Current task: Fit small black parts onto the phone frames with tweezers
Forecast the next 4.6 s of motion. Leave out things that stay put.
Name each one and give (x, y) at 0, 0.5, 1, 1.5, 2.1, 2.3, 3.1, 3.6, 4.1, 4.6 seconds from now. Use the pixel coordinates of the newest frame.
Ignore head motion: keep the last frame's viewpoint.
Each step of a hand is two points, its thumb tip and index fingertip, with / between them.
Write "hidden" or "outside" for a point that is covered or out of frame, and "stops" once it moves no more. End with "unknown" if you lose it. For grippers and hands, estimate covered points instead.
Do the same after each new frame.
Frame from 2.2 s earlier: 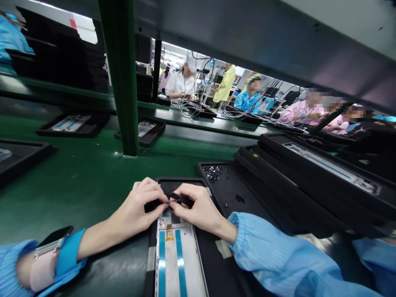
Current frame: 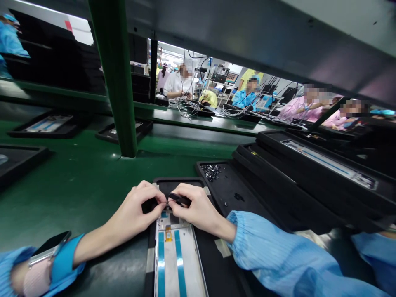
black tweezers: (179, 199) (180, 199) (175, 202) (172, 208) (173, 206) (179, 196) (176, 196) (174, 191) stops
left hand: (162, 203)/(165, 206) (162, 202)/(164, 205) (159, 194)/(162, 197) (159, 205)/(166, 208) (162, 207)/(168, 212) (163, 209)/(167, 214) (161, 206)/(163, 213) (167, 209)/(165, 217) (161, 211)/(171, 211) (160, 213)/(169, 212)
right hand: (172, 203)/(173, 206) (172, 202)/(176, 206) (173, 206)/(178, 210) (172, 211)/(174, 209) (173, 212)/(172, 210) (174, 204)/(175, 207) stops

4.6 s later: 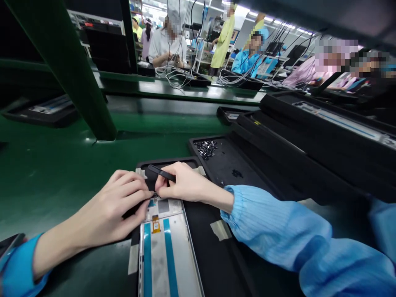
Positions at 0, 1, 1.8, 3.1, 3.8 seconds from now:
black tweezers: (162, 173) (176, 164) (174, 168) (173, 155) (276, 186)
taped black tray with phone frame: (177, 237) (177, 237) (177, 237) (173, 246) (153, 114)
left hand: (145, 201)/(156, 199) (145, 191)/(147, 206) (148, 193)/(153, 201) outside (150, 135)/(149, 130)
right hand: (163, 193)/(160, 194) (154, 180)/(160, 178) (156, 181)/(160, 184) (158, 157)/(166, 163) (265, 187)/(259, 192)

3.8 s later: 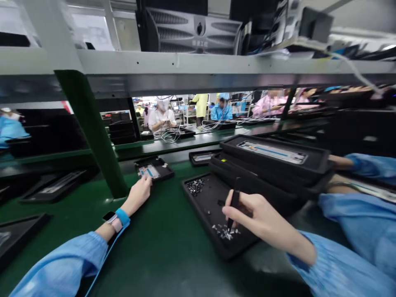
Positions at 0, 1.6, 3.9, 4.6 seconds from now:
black tweezers: (234, 206) outside (170, 206) (178, 210)
taped black tray with phone frame: (155, 171) (114, 179) stops
black tray with phone frame: hidden (152, 254) (187, 267) (187, 267)
left hand: (154, 186)/(154, 182) (143, 207)/(143, 200) (170, 217)/(167, 225) (168, 216)/(170, 219)
right hand: (225, 208)/(228, 214) outside/(209, 296) (163, 213)/(161, 211) (172, 214)/(172, 217)

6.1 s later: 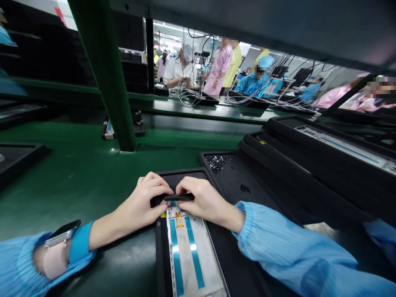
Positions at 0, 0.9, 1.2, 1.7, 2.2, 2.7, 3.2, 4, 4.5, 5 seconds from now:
black tweezers: (179, 197) (185, 178) (186, 177) (193, 173) (189, 175) (192, 174) (189, 178) hidden (272, 262) (265, 257)
black tray with phone frame: (198, 243) (198, 243) (198, 243) (198, 243) (198, 243) (198, 243) (198, 243) (193, 158) (194, 126) (208, 123)
left hand: (165, 198)/(173, 197) (168, 197)/(176, 198) (170, 202)/(173, 204) (161, 192)/(170, 201) (162, 190)/(170, 199) (162, 190)/(169, 199) (162, 190)/(171, 196) (164, 182)/(166, 179) (162, 146)/(163, 140) (164, 143)/(162, 137)
right hand: (180, 200)/(179, 197) (182, 193)/(179, 195) (178, 187)/(179, 191) (177, 184)/(180, 182) (177, 185)/(181, 185) (179, 181)/(184, 183) (178, 185)/(182, 189) (373, 194)/(332, 190) (260, 267)/(262, 281) unknown

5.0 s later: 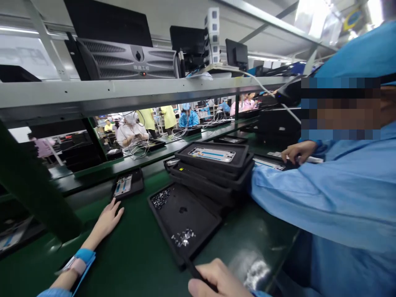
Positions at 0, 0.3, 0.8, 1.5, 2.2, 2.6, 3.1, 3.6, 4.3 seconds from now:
left hand: (123, 207)/(122, 201) (138, 207)/(140, 195) (156, 218)/(162, 206) (156, 220)/(163, 208) stops

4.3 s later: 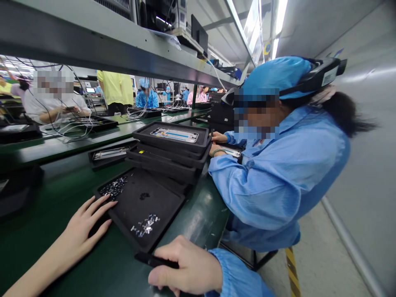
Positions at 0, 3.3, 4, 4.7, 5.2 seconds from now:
black tweezers: (157, 262) (132, 179) (125, 185) (130, 179) (88, 205)
small black part: hidden hidden hidden (127, 187) (81, 226)
left hand: (108, 220)/(115, 202) outside (28, 269)/(31, 258) (33, 266)/(35, 259) (22, 264)/(26, 253)
right hand: (149, 280)/(161, 286) (129, 184)/(132, 185) (125, 190)/(126, 190) (127, 186)/(130, 189) (84, 224)/(80, 226)

